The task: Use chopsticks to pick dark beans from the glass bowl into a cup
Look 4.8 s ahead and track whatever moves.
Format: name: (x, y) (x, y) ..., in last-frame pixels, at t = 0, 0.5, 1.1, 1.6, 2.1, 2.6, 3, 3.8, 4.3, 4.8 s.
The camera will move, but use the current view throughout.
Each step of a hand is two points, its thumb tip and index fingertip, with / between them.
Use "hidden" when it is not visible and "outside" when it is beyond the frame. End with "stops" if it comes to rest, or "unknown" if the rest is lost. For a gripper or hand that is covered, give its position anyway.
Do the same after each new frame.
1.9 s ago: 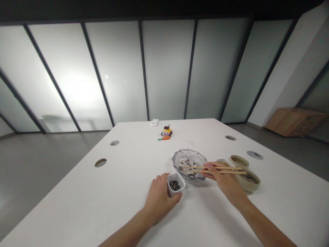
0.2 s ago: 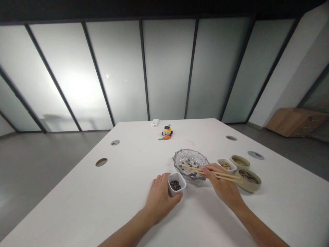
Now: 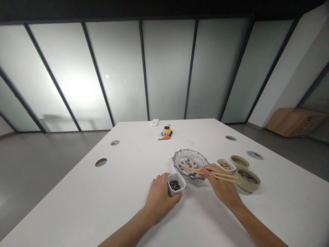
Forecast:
pair of wooden chopsticks: (208, 174) (207, 173) (204, 175) (204, 174) (204, 174) (203, 175) (201, 174) (209, 171) (226, 170) (218, 172)
right hand: (201, 167)/(200, 174) (201, 167)/(199, 172) (198, 172)/(196, 175) (197, 172)/(195, 175) (197, 171)/(195, 174) (196, 172)/(194, 175) (195, 174)/(192, 174) (204, 168)/(199, 169) (216, 163)/(210, 170) (208, 169)/(206, 174)

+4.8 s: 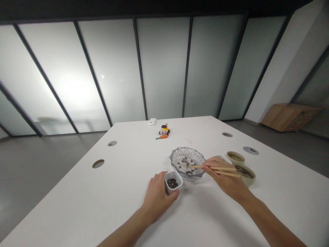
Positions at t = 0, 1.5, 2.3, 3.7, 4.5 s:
pair of wooden chopsticks: (212, 169) (215, 169) (216, 170) (216, 170) (223, 168)
right hand: (202, 166)/(201, 171) (203, 164)/(204, 172) (204, 165)/(206, 172) (205, 165)/(207, 174) (215, 159)/(208, 165)

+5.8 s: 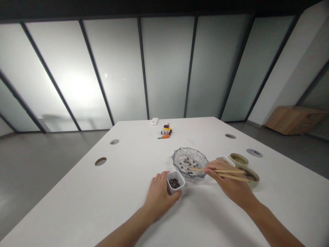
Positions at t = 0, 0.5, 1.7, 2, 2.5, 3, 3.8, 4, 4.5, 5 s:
right hand: (205, 168)/(204, 174) (203, 170)/(203, 176) (209, 165)/(209, 171) (204, 168)/(203, 174) (206, 165)/(206, 173) (210, 164)/(208, 169) (202, 170)/(200, 175) stops

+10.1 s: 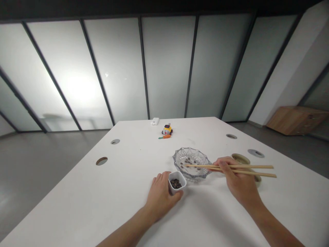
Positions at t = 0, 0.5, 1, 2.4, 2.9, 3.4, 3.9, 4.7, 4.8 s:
pair of wooden chopsticks: (226, 169) (212, 173) (221, 170) (222, 170) (212, 172) (219, 170) (214, 170) (219, 169) (219, 169)
right hand: (218, 159)/(213, 167) (202, 169)/(202, 173) (211, 164)/(211, 171) (220, 160)/(213, 169) (204, 168)/(203, 172) (209, 165)/(208, 168) (207, 167)/(205, 169) (210, 164)/(209, 166) (210, 164)/(210, 167)

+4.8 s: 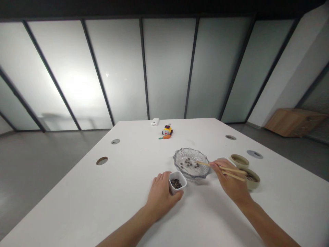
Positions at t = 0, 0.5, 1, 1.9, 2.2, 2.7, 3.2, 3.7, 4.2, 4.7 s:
pair of wooden chopsticks: (220, 169) (218, 171) (213, 171) (215, 171) (222, 170) (218, 170) (211, 172) stops
right hand: (211, 164)/(210, 167) (209, 165)/(208, 169) (205, 168)/(203, 170) (208, 167)/(205, 169) (215, 163)/(209, 168) (209, 165)/(207, 168) (203, 170)/(201, 173) (202, 171)/(200, 174) stops

